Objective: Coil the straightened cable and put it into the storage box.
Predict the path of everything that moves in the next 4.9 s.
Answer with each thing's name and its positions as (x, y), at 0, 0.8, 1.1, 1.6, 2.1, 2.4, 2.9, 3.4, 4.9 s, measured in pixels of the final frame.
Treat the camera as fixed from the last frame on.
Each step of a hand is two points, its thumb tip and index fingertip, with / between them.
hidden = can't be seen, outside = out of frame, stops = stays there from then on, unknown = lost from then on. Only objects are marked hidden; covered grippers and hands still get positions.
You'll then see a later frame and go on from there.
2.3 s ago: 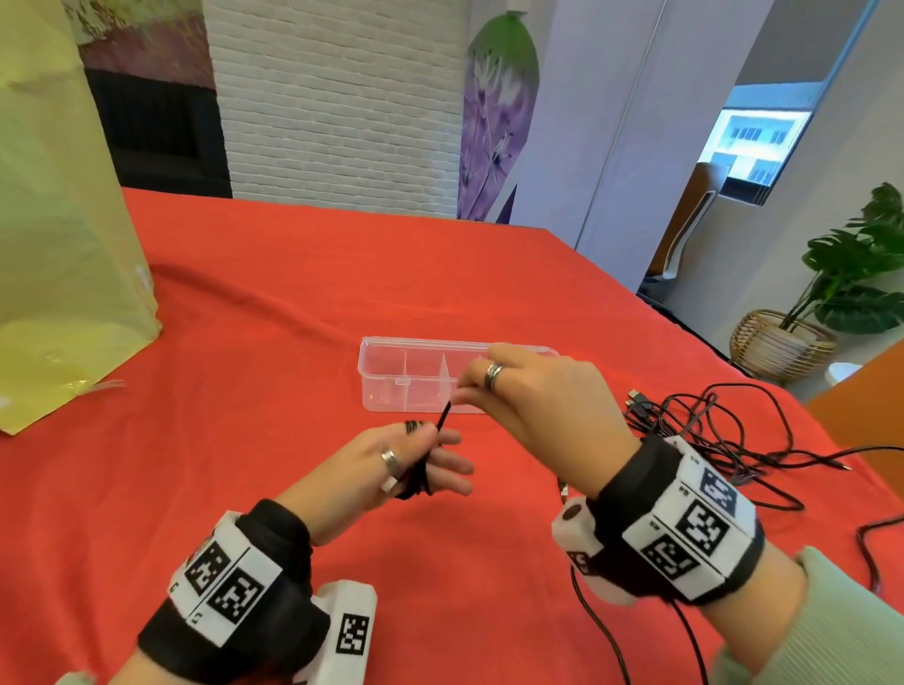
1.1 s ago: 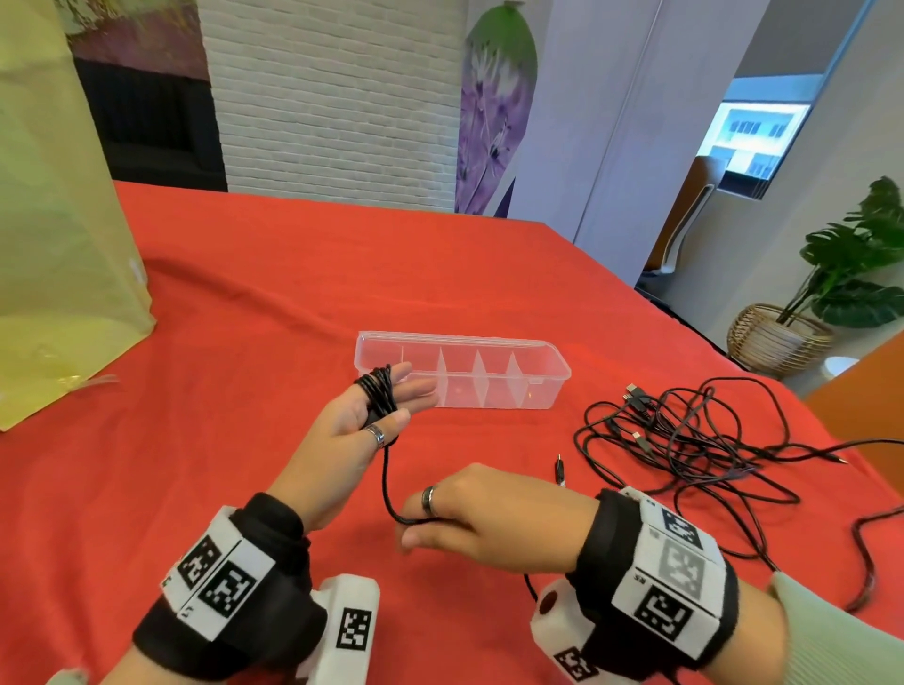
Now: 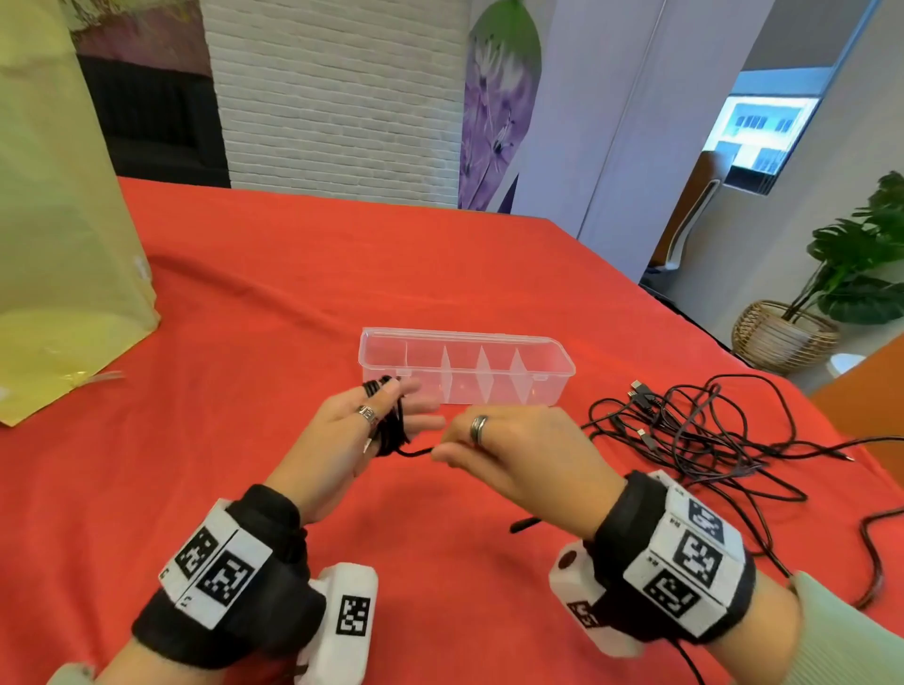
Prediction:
black cable: (388, 418) (371, 390) (391, 413) (413, 429) (413, 446) (416, 451) (414, 452) (417, 433) (424, 441)
left hand: (398, 382)/(429, 382) (388, 379)/(410, 363) (414, 399)/(431, 401) (425, 423)/(436, 422) (443, 443)/(443, 435) (438, 443)/(445, 443) (448, 465)/(443, 450) (424, 422)/(421, 429) (425, 411)/(439, 376)
right hand: (434, 451)/(448, 460) (404, 464)/(399, 473) (428, 453)/(444, 461) (431, 393)/(444, 411) (420, 409)/(437, 425) (426, 415)/(440, 427) (419, 421)/(437, 431) (435, 403)/(444, 421) (430, 420)/(420, 427)

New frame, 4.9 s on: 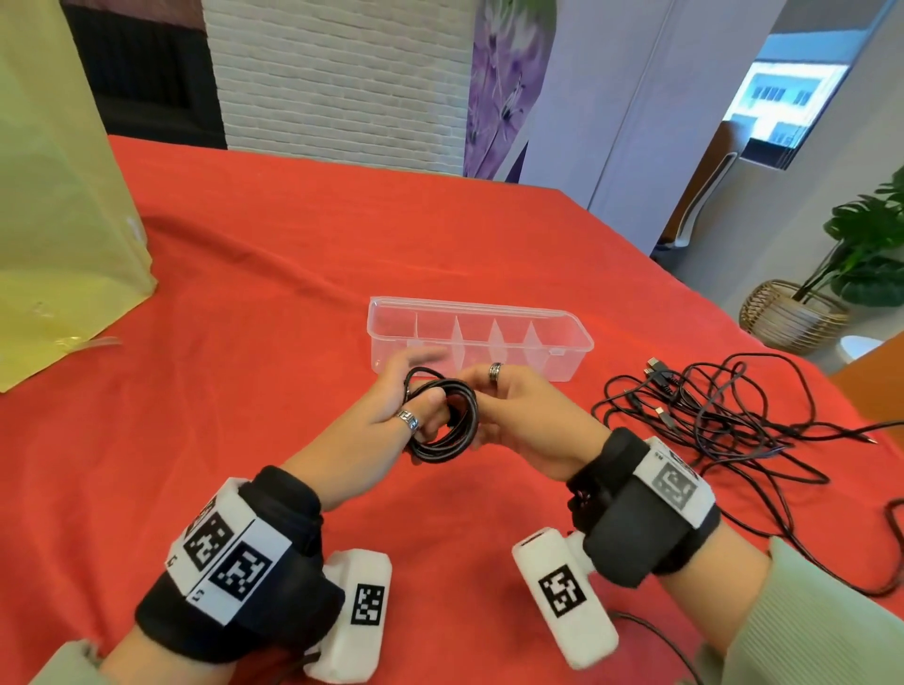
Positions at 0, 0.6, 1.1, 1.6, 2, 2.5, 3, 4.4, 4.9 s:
black cable: (441, 415) (432, 419) (439, 421) (429, 416) (422, 415) (435, 425) (441, 418) (450, 427) (434, 418)
left hand: (444, 384)/(458, 346) (430, 384)/(451, 384) (437, 391)/(444, 371) (426, 383)/(444, 392) (414, 382)/(433, 389) (432, 388)/(457, 385) (437, 383)/(445, 385) (459, 395)/(444, 397) (444, 388)/(464, 386)
right hand: (446, 394)/(435, 400) (454, 375)/(433, 398) (448, 385)/(436, 401) (424, 410)/(435, 374) (420, 443)/(419, 404) (429, 419)/(458, 408) (447, 404)/(478, 407) (458, 384)/(448, 398) (457, 380)/(448, 399)

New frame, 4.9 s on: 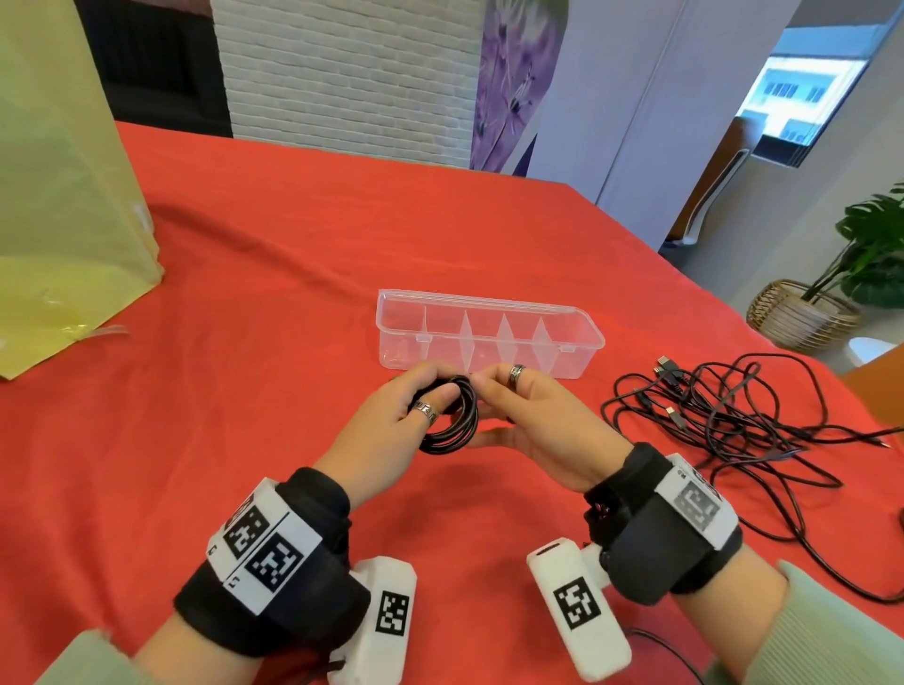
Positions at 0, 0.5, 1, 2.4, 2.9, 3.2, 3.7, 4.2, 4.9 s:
black cable: (446, 414) (458, 421) (462, 420) (476, 418) (486, 428) (484, 416) (470, 414) (464, 417) (464, 410)
left hand: (457, 384)/(477, 383) (455, 401)/(463, 376) (458, 390)/(467, 407) (469, 406)/(485, 398) (468, 412)/(497, 404) (472, 404)/(491, 393) (459, 399)/(463, 383) (460, 415)/(464, 387) (472, 413)/(467, 373)
right hand: (470, 376)/(460, 395) (479, 408)/(470, 398) (496, 398)/(469, 394) (522, 399)/(490, 388) (526, 355)/(516, 359) (485, 366)/(469, 378) (486, 379)/(467, 388) (478, 384)/(475, 369) (473, 372)/(470, 369)

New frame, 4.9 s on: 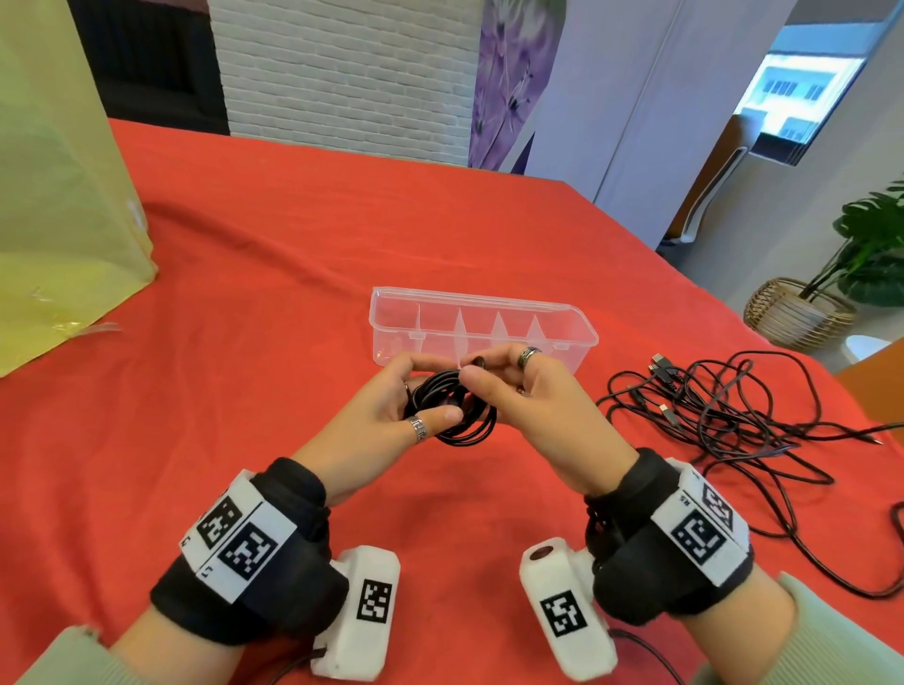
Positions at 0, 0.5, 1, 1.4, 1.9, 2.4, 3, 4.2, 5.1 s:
black cable: (455, 407) (456, 410) (446, 403) (426, 417) (429, 427) (401, 395) (371, 377) (362, 380) (411, 280)
left hand: (463, 410)/(458, 370) (468, 412)/(465, 377) (454, 430)/(453, 377) (459, 434)/(483, 390) (473, 421)/(484, 410) (438, 391)/(444, 382) (399, 342)/(416, 346) (395, 417)/(383, 348) (404, 289)/(385, 287)
right hand: (464, 369)/(461, 366) (465, 361)/(456, 402) (466, 356)/(450, 368) (434, 369)/(433, 382) (437, 373)/(425, 400) (463, 361)/(462, 375) (387, 403)/(381, 385) (359, 380)/(378, 370) (403, 264)/(407, 278)

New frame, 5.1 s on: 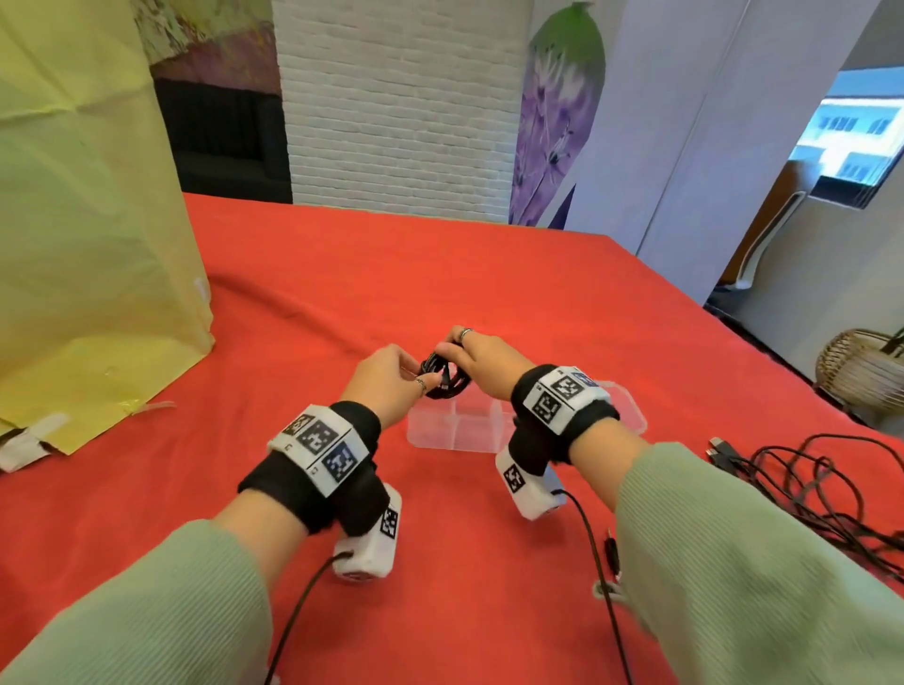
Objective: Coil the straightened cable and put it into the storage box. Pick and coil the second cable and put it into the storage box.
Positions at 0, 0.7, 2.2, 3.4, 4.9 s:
black cable: (444, 376) (428, 398) (423, 428) stops
black cable: hidden hidden hidden (665, 563) (498, 517)
left hand: (438, 374)/(420, 370) (424, 419)/(414, 394) (410, 414)/(412, 410) (594, 496)/(575, 441) (494, 462)/(543, 464)
right hand: (438, 346)/(443, 358) (411, 374)/(436, 381) (432, 404)/(426, 408) (666, 567)/(666, 561) (519, 564)/(501, 554)

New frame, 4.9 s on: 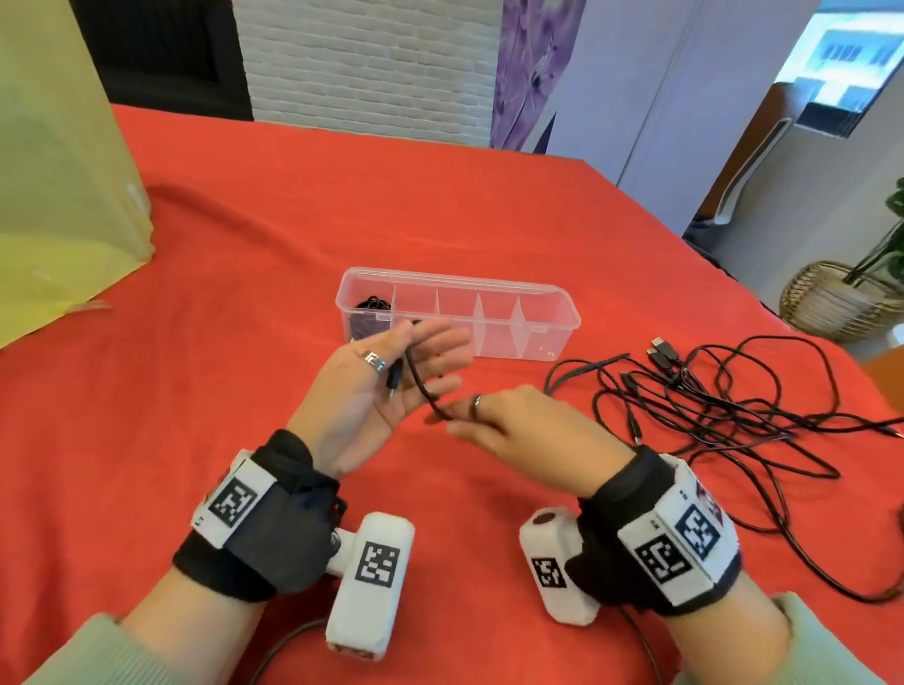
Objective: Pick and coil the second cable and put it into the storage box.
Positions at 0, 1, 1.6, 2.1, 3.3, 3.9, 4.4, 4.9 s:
black cable: (421, 384) (446, 413) (416, 376) (428, 397) (390, 344) (400, 336) (396, 341) (355, 319)
tangled black cable: (720, 410) (720, 410) (720, 410) (720, 410) (711, 394) (700, 386) (686, 369) (687, 382)
left hand: (412, 326)/(462, 330) (466, 445)/(499, 412) (433, 350)/(445, 316) (442, 381)/(452, 359) (387, 335)/(389, 348) (402, 347)/(405, 371) (399, 348)/(412, 367) (338, 323)/(352, 333)
right hand: (443, 427)/(430, 424) (456, 349)/(463, 351) (437, 440)/(450, 467) (473, 405)/(484, 414) (451, 506)/(458, 479) (496, 303)/(502, 279) (534, 308)/(505, 283) (520, 349)/(559, 380)

